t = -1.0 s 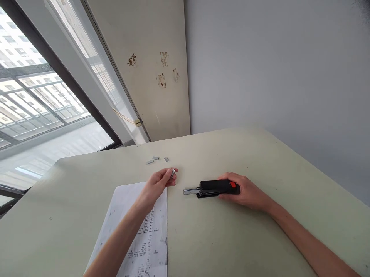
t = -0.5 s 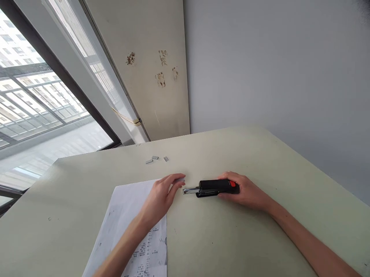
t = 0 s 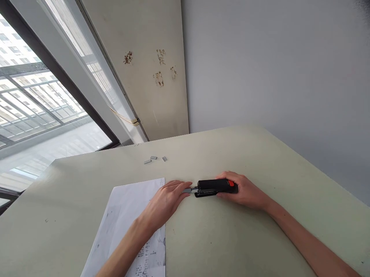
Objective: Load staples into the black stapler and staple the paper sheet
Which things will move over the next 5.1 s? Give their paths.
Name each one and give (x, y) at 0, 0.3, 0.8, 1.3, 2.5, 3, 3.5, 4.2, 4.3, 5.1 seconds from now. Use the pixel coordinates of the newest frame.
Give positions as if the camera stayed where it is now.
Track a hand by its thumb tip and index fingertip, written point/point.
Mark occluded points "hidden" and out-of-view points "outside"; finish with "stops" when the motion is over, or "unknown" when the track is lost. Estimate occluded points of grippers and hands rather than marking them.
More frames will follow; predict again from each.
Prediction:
printed paper sheet: (131, 233) (131, 233) (131, 233) (131, 233) (131, 233) (131, 233) (131, 233) (133, 231) (135, 231) (159, 239)
left hand: (190, 194)/(195, 185) (190, 193)/(194, 188) (192, 194)/(197, 187) (182, 195)/(184, 190) (201, 195)/(197, 199) (203, 195)/(198, 198) (204, 195)/(197, 199) (161, 190)/(161, 178) (154, 193)/(154, 178) (176, 209)/(173, 189)

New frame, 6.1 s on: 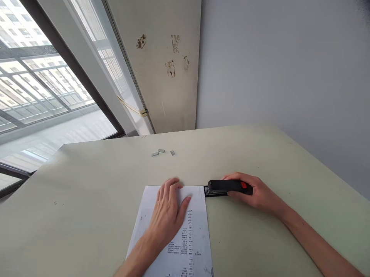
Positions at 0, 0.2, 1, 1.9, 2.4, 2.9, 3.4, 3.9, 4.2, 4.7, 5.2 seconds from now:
black stapler with orange button: (228, 187) (230, 187) (230, 188) (220, 190) (220, 191) (221, 192) (221, 192) (221, 192) (221, 192) (221, 192) (229, 190)
printed paper sheet: (171, 234) (176, 234) (175, 235) (159, 242) stops
left hand: (187, 197)/(184, 190) (193, 195)/(190, 185) (195, 196)/(192, 183) (194, 197)/(191, 185) stops
right hand: (229, 191)/(224, 185) (228, 192)/(224, 185) (228, 193)/(224, 185) (204, 169)/(201, 169) (206, 171)/(203, 173) (207, 172)/(204, 173) (207, 172)/(204, 175) (207, 172)/(204, 176) (207, 170)/(205, 176) (209, 173)/(205, 174) (203, 173)/(201, 165)

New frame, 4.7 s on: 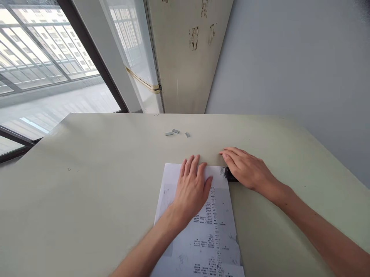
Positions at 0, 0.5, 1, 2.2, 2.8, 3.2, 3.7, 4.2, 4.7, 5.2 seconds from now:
black stapler with orange button: (237, 175) (246, 174) (249, 174) (236, 163) (232, 157) stops
printed paper sheet: (196, 213) (196, 213) (196, 213) (196, 213) (196, 213) (196, 213) (197, 196) (200, 202) (242, 180) (271, 167)
left hand: (211, 177)/(208, 167) (210, 177)/(208, 167) (208, 179)/(207, 167) (177, 165)/(177, 156) (168, 160)/(165, 164) (170, 160)/(165, 161) (162, 160)/(162, 166) (158, 161)/(159, 168) (156, 159)/(160, 162) (162, 158)/(165, 162)
right hand: (227, 156)/(219, 157) (220, 156)/(215, 148) (217, 158)/(213, 147) (241, 165)/(237, 159) (238, 156)/(235, 150) (238, 157)/(236, 147) (242, 173)/(237, 170) (221, 196)/(229, 201) (267, 154)/(269, 163) (288, 146)/(292, 143)

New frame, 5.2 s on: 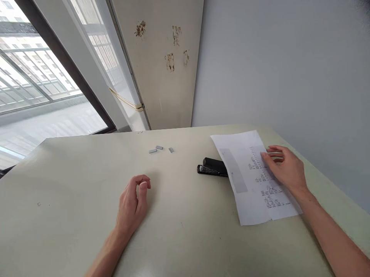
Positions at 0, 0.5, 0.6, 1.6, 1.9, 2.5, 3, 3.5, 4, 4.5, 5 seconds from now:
black stapler with orange button: (216, 168) (216, 168) (216, 168) (216, 171) (212, 184) (208, 188) (208, 188) (208, 188) (207, 187) (209, 188) (213, 196)
printed paper sheet: (253, 175) (272, 175) (275, 174) (279, 174) stops
strip of staples: hidden hidden hidden hidden hidden hidden hidden hidden (181, 190) (182, 190) (191, 215)
left hand: (143, 182)/(148, 184) (148, 182)/(151, 182) (148, 181)/(152, 182) (161, 187)/(163, 190) (171, 193)/(171, 192) (186, 203)/(184, 184) (179, 198)/(176, 179) (151, 190)/(151, 181) (159, 186)/(163, 182) (181, 199)/(183, 187) (171, 188)/(191, 188)
right hand: (264, 154)/(267, 150) (253, 159)/(257, 156) (255, 159)/(259, 156) (223, 177)/(220, 168) (218, 187)/(212, 178) (222, 179)/(210, 179) (224, 177)/(214, 185) (223, 177)/(216, 185) (224, 177)/(216, 184) (213, 192)/(212, 186) (217, 184)/(217, 191)

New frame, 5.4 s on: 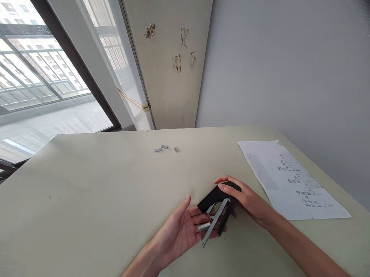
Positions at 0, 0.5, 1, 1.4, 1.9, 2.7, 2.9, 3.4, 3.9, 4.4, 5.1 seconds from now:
black stapler with orange button: (220, 205) (228, 174) (216, 180) (209, 182) (209, 182) (209, 182) (209, 182) (204, 183) (191, 175) (158, 152) (158, 153)
strip of staples: (203, 226) (193, 209) (194, 211) (196, 212) (200, 221) (246, 164) stops
left hand: (193, 195)/(217, 211) (191, 198)/(204, 198) (193, 200)/(205, 201) (189, 195)/(206, 199) (194, 199)/(210, 196) (178, 192)/(172, 177) (179, 194)/(174, 177) (191, 202)/(180, 175) (187, 172)/(183, 167) (156, 150)/(151, 146) (176, 191)/(165, 202)
right hand: (220, 183)/(215, 186) (240, 166)/(231, 163) (220, 184)/(221, 176) (213, 207)/(209, 199) (204, 217)/(202, 218) (246, 165)/(248, 165) (240, 176)/(236, 172) (220, 198)/(213, 182) (221, 196)/(212, 176) (220, 194)/(212, 180) (219, 189)/(212, 186)

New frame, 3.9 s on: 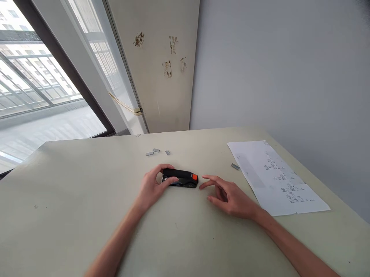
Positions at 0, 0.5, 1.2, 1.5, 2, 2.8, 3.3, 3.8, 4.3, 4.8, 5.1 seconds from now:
black stapler with orange button: (180, 178) (148, 157) stops
printed paper sheet: (272, 175) (272, 175) (272, 175) (272, 175) (272, 175) (272, 175) (272, 175) (272, 175) (273, 181) (192, 225) (156, 222)
strip of staples: (235, 166) (235, 166) (235, 166) (235, 166) (235, 166) (234, 165) (221, 165) (173, 159) stops
left hand: (176, 175)/(172, 170) (146, 155)/(142, 151) (166, 195)/(155, 206) (165, 195)/(155, 206) (165, 194)/(154, 204) (165, 194)/(155, 204) (166, 195)/(155, 206) (166, 196)/(154, 207) (165, 195)/(155, 207) (179, 209)/(178, 193) (147, 205)/(149, 186)
right hand: (210, 198)/(201, 178) (209, 196)/(201, 183) (208, 191)/(202, 188) (208, 189)/(202, 189) (208, 189)/(202, 188) (230, 165)/(231, 164) (220, 166)/(221, 167) (177, 167)/(174, 160) (254, 181)/(249, 166) (192, 236)/(192, 201) (215, 198)/(210, 186)

